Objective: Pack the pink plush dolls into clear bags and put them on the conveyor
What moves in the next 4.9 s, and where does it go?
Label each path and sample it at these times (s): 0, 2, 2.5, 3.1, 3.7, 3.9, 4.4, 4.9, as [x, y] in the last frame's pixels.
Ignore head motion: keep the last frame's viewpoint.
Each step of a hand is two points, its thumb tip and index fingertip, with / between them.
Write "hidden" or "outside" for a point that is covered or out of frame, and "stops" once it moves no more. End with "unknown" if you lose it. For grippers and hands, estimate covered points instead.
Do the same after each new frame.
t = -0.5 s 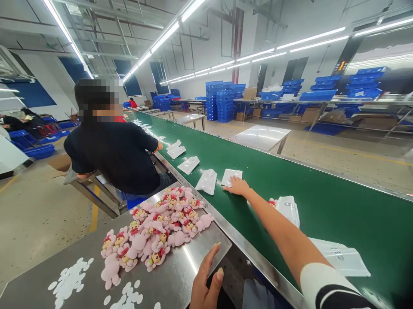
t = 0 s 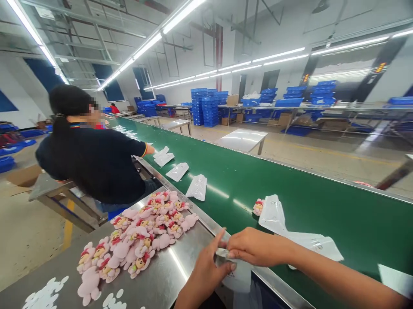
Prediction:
white plastic pouch: [237, 273] [253, 302] hidden hidden hidden hidden hidden hidden
left hand: [232, 263]/[226, 235] outside/[248, 278] outside outside unknown
right hand: [231, 251]/[230, 253] [266, 290]/[259, 288] unknown

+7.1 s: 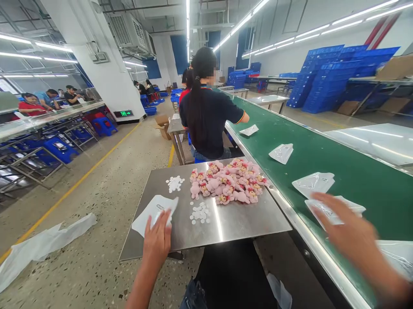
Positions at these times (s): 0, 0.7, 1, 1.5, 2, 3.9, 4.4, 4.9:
white plastic pouch: [154, 215] [209, 259] [216, 247] [238, 250] [246, 244] hidden hidden outside
white plastic pouch: hidden [154, 216] [154, 216] [154, 216] [154, 216] [152, 210] [150, 213] [228, 274]
left hand: [172, 229]/[173, 213] [207, 248]/[211, 248] [220, 250]/[220, 251] [244, 260]/[241, 253] [251, 253]/[248, 248] [162, 218]/[162, 208] [158, 220]/[162, 211] [228, 287]/[232, 254]

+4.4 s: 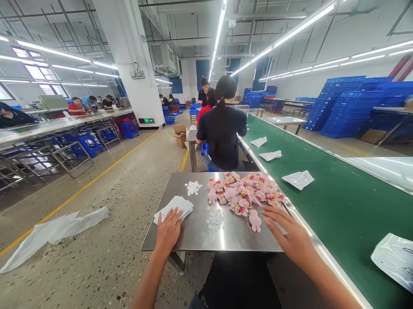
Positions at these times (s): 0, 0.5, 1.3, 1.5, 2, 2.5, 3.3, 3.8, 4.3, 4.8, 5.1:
white plastic pouch: [174, 210] [248, 278] [204, 253] [222, 252] [251, 253] [247, 251] [297, 275] hidden hidden hidden hidden
white plastic pouch: hidden [177, 213] [177, 213] [177, 213] [177, 213] [177, 213] [177, 213] [177, 213] [178, 211] [227, 271] [229, 256]
left hand: [179, 219]/[183, 211] [248, 291]/[250, 263] [212, 258]/[212, 259] [227, 261]/[224, 261] [252, 268]/[248, 263] [251, 260]/[247, 258] [307, 293]/[300, 275] [196, 214]/[183, 201] [184, 218]/[186, 207] [232, 278]/[232, 264] [228, 245]/[230, 249]
right hand: [269, 223]/[261, 215] [257, 270]/[259, 274] [237, 253]/[231, 241] [248, 247]/[243, 246] [259, 249]/[254, 253] [261, 227]/[263, 217] [298, 294]/[293, 281] unknown

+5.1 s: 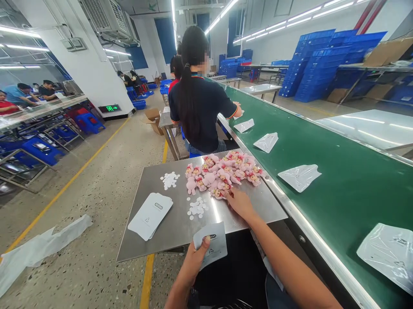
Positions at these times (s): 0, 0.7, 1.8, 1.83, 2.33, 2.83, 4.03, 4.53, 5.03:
white plastic pouch: [211, 245] [202, 242] [199, 243] [200, 244] [223, 247] [226, 241] [396, 268] stops
white plastic pouch: [150, 215] [150, 215] [150, 215] [150, 215] [150, 215] [150, 215] [148, 214] [201, 287] [202, 254]
pink plush doll: [223, 191] hidden [227, 202] [227, 202] [227, 202] [232, 200] hidden hidden hidden
left hand: [209, 235]/[213, 235] [208, 246]/[207, 246] [207, 247]/[205, 247] [208, 248]/[206, 248] [234, 256]/[231, 246] [232, 249]/[227, 247] [163, 214]/[162, 205] [206, 297]/[208, 260] [209, 254]/[211, 257]
right hand: [225, 191]/[228, 196] [219, 204]/[216, 195] [219, 232]/[214, 230] [220, 229]/[215, 228] [233, 238]/[228, 240] [236, 200]/[237, 201] unknown

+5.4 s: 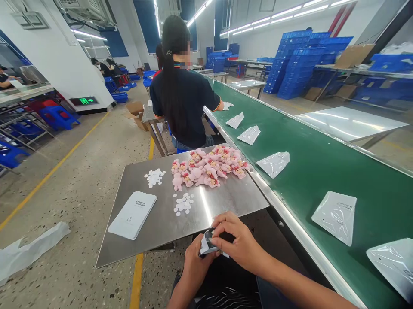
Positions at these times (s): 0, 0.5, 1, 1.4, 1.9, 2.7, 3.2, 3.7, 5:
white plastic pouch: [210, 243] [217, 236] [228, 229] [232, 236] [259, 239] [328, 246] stops
white plastic pouch: [133, 215] [133, 215] [133, 215] [133, 215] [133, 215] [177, 244] [189, 247] [196, 237] [222, 229]
pink plush doll: [239, 171] [241, 169] [243, 188] [229, 227] hidden hidden hidden hidden hidden
left hand: [217, 249]/[215, 242] [225, 242]/[224, 234] [235, 237]/[232, 232] [237, 242]/[234, 234] [173, 212]/[160, 200] [164, 260]/[170, 243] [185, 240]/[189, 234] [203, 239]/[201, 241] [228, 234]/[225, 233]
right hand: [214, 238]/[214, 240] [238, 179]/[235, 178] [239, 189]/[242, 186] [234, 235]/[232, 224] unknown

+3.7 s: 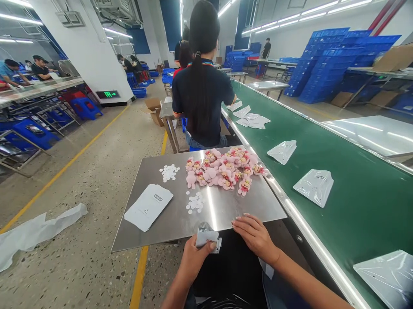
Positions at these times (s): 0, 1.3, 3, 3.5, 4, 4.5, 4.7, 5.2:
white plastic pouch: [208, 239] [237, 234] [373, 242] [373, 242] hidden hidden hidden hidden
white plastic pouch: [148, 206] [148, 206] [148, 200] [146, 181] [171, 168] hidden hidden hidden
bunch of white plastic pouches: [254, 121] [254, 121] [254, 121] [254, 121] [293, 143] [300, 149] [298, 153] [304, 169]
pink plush doll: [245, 185] [252, 190] hidden hidden hidden hidden hidden hidden
left hand: [215, 242]/[212, 243] [244, 241]/[239, 239] [159, 208]/[157, 196] [153, 187]/[152, 180] [186, 174]/[187, 157] [301, 159]/[292, 146] [305, 164]/[291, 152] [303, 184]/[295, 169]
right hand: [241, 232]/[232, 229] [249, 196]/[250, 186] unknown

